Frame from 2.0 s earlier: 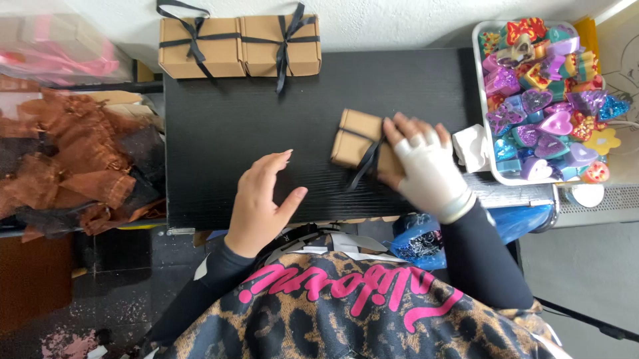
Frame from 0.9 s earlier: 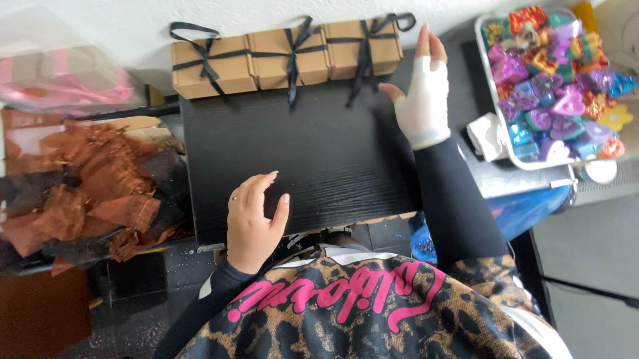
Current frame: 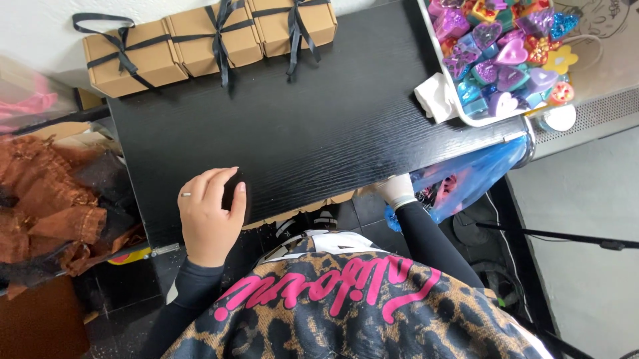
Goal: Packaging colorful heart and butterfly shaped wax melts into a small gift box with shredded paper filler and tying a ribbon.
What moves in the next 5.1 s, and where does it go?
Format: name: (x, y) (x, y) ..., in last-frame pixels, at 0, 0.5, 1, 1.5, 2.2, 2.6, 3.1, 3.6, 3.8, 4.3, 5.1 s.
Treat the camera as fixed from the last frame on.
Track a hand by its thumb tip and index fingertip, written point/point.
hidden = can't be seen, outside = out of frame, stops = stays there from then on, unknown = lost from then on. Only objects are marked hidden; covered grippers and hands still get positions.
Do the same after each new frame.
cardboard box with hinged lid: hidden hidden (417, 226) (312, 162) (278, 128) (287, 114) stops
blue plastic bag of shredded paper: (464, 179) (464, 179) (464, 179) (464, 179) (452, 181) (451, 178) (456, 177) (458, 176) (461, 174) (464, 171) (473, 172)
handful of black and white shredded paper: hidden hidden hidden hidden hidden hidden hidden (440, 188) (430, 192) (425, 188) (416, 188)
left hand: (241, 183)/(234, 171) (234, 185)/(227, 171) (234, 192)/(229, 185) (261, 233)/(286, 190) (268, 164)/(261, 137) (352, 231)/(360, 225) (404, 208)/(407, 199) (391, 190)/(396, 190) (392, 190)/(398, 187) (393, 192)/(400, 186) (413, 205)/(408, 172)
right hand: (368, 179)/(374, 168) (396, 192)/(402, 163) (467, 262)/(435, 195) (334, 231)/(305, 176) (400, 202)/(416, 206) (386, 213)/(395, 208) (411, 216)/(405, 208) (463, 187)/(465, 175) (435, 188)/(442, 181) (423, 190)/(426, 178) (413, 191)/(418, 184)

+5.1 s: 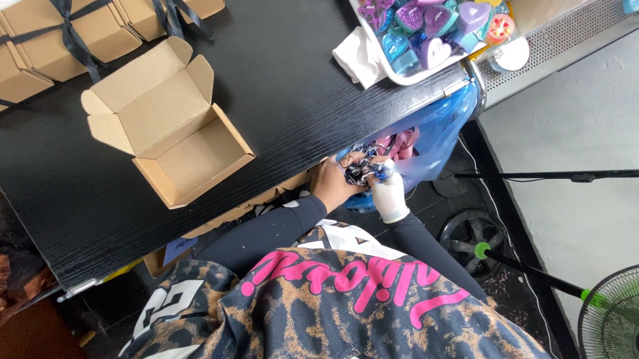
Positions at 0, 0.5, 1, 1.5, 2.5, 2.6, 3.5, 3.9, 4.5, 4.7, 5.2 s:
blue plastic bag of shredded paper: (419, 145) (412, 135) (416, 134) (403, 142) (410, 138) (407, 137) (409, 142) (407, 142) (407, 153) stops
handful of black and white shredded paper: (369, 170) (392, 160) (375, 170) (397, 161) (415, 166) (428, 158) (386, 194) (372, 172) (392, 188) (340, 213) (209, 247)
left hand: (369, 189)/(359, 155) (362, 185)/(354, 166) (358, 187)/(346, 177) (346, 186)/(339, 181) (355, 187)/(349, 179) (355, 187)/(347, 180) (356, 190)/(351, 183) (350, 179)/(357, 158) (344, 202)/(354, 183) (312, 196)/(341, 193) (159, 205)/(207, 176)
right hand: (367, 173)/(370, 165) (407, 145)/(415, 141) (387, 179)/(380, 152) (426, 149)/(420, 139) (423, 160)/(425, 150) (432, 163)/(429, 147) (403, 177)/(371, 177) (383, 152)/(371, 152) (387, 193)/(375, 179) (353, 226)/(338, 187) (216, 284)/(193, 253)

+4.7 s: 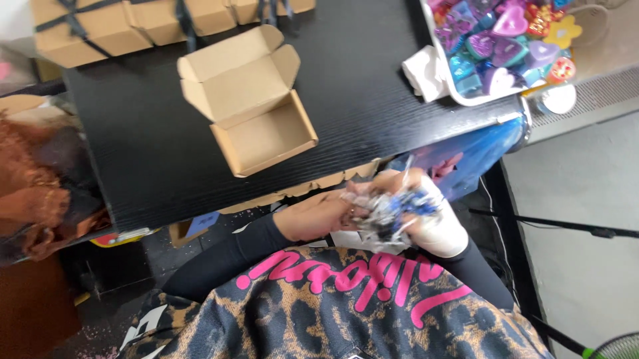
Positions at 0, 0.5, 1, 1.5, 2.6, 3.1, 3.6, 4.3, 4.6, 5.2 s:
cardboard box with hinged lid: (253, 107) (253, 107) (253, 107) (253, 107) (253, 107) (269, 127) (285, 132) stops
handful of black and white shredded paper: (387, 211) (279, 210) (276, 184) (253, 184) (273, 174) (282, 168) (280, 158) (288, 164) (290, 161) (281, 165)
left hand: (356, 193)/(380, 196) (235, 168)/(278, 151) (242, 177)/(273, 158) (215, 160)/(227, 138) (236, 158)/(266, 147) (288, 180)/(281, 131) (271, 208)/(257, 178) (269, 217)/(253, 184) (285, 227)/(273, 186) (270, 214)/(250, 189)
right hand: (415, 220)/(401, 183) (265, 252)/(256, 218) (252, 190)/(244, 165) (291, 222)/(280, 183) (254, 190)/(237, 142) (303, 185)/(301, 172) (284, 208)/(283, 162) (305, 217)/(307, 175) (295, 215)/(298, 175) (299, 218)/(303, 176)

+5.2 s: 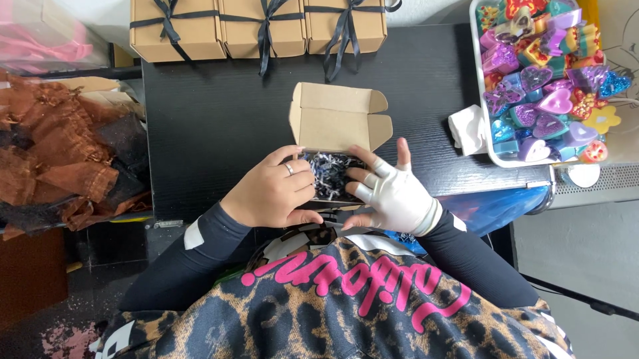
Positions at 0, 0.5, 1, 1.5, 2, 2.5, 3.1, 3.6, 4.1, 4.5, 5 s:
handful of black and white shredded paper: (330, 176) (320, 173) (346, 177) (350, 167) stops
white wiping cloth: (467, 130) (467, 130) (475, 123) (446, 158) hidden hidden hidden (406, 184) (366, 188) (378, 198) (351, 211)
purple butterfly wax melt: hidden hidden hidden hidden hidden (497, 105) (353, 233) (338, 217) (344, 201) (343, 206) (320, 199)
left hand: (325, 222)/(306, 194) (322, 216)/(302, 199) (339, 216)/(345, 184) (348, 212)/(345, 178) (341, 193)/(339, 172) (334, 179)/(335, 162) (349, 247)/(368, 204) (333, 240)/(353, 192) (341, 221)/(340, 175) (350, 225)/(342, 173) (337, 219)/(318, 187)
right hand: (344, 230)/(354, 190) (324, 226)/(335, 193) (445, 147)/(463, 135) (440, 169)/(438, 148) (526, 103)/(523, 63) (506, 118)/(498, 92) (367, 232)/(340, 216) (387, 199)/(380, 155) (368, 206)/(360, 175) (362, 216)/(370, 192) (349, 221)/(351, 212)

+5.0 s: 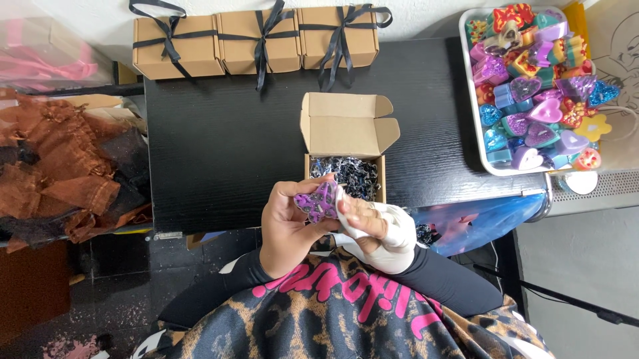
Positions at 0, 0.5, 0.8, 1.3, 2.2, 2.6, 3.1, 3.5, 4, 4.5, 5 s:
white wiping cloth: (346, 214) (364, 199) (376, 187) (360, 204) (357, 251) (462, 205) (452, 202) (444, 200) (433, 197) (379, 194) (358, 195)
purple butterfly wax melt: (318, 202) (336, 201) (351, 194) (338, 196) (329, 203) (303, 185) (281, 168) (276, 176) (269, 182) stops
lavender heart wax melt: (527, 159) (527, 159) (527, 159) (527, 159) (527, 159) (527, 159) (527, 159) (553, 151) (411, 184) (333, 204) (337, 198)
left hand: (335, 222)/(316, 191) (352, 229)/(329, 194) (357, 230)/(329, 161) (351, 230)/(338, 179) (349, 228)/(328, 187) (316, 204)/(307, 161) (268, 181)/(296, 173) (271, 185)/(301, 175) (322, 203)/(330, 175) (335, 223)/(333, 188) (339, 217)/(332, 181)
right hand: (347, 225)/(349, 215) (363, 214)/(367, 184) (367, 201)/(370, 181) (364, 207)/(361, 194) (352, 245)/(344, 238) (452, 208)/(443, 200) (527, 156)/(558, 170) (535, 145)/(561, 166) (405, 182)/(426, 184) (369, 214)/(374, 179) (349, 211)/(352, 183)

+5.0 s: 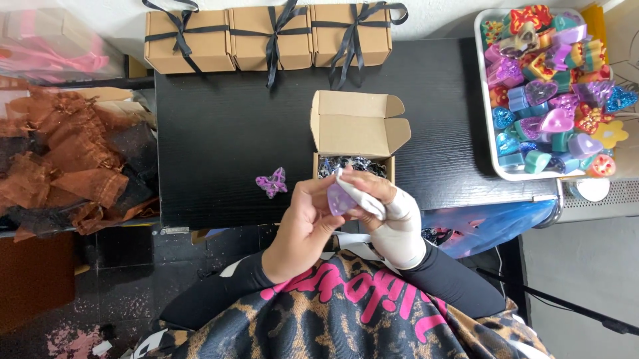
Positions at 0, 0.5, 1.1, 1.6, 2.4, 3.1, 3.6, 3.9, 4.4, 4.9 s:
cardboard box with hinged lid: (353, 152) (353, 152) (353, 152) (353, 152) (353, 152) (353, 152) (358, 150) (366, 140) (360, 138) (360, 138)
handful of black and white shredded paper: (351, 167) (351, 167) (351, 167) (351, 167) (351, 167) (351, 167) (350, 178) (365, 168) (362, 163) (362, 163)
white wiping cloth: (361, 196) (367, 209) (369, 198) (352, 219) (501, 161) (471, 128) (468, 134) stops
lavender heart wax melt: (339, 199) (343, 210) (355, 230) (365, 229) (317, 206) (246, 189) (261, 187) stops
left hand: (341, 218)/(335, 182) (358, 228)/(347, 177) (365, 252)/(363, 210) (369, 268)/(374, 210) (337, 231)/(320, 184) (260, 201)/(242, 177) (267, 203)/(249, 175) (179, 191)/(166, 171) (100, 162)/(76, 151) (3, 164)/outside
right hand: (352, 213)/(355, 185) (378, 206)/(370, 182) (382, 210)/(367, 185) (379, 236)/(342, 203) (487, 164)/(505, 159) (427, 152)/(470, 133) (349, 221)/(365, 160) (365, 202)/(377, 142) (315, 208)/(321, 197) (317, 209)/(325, 194)

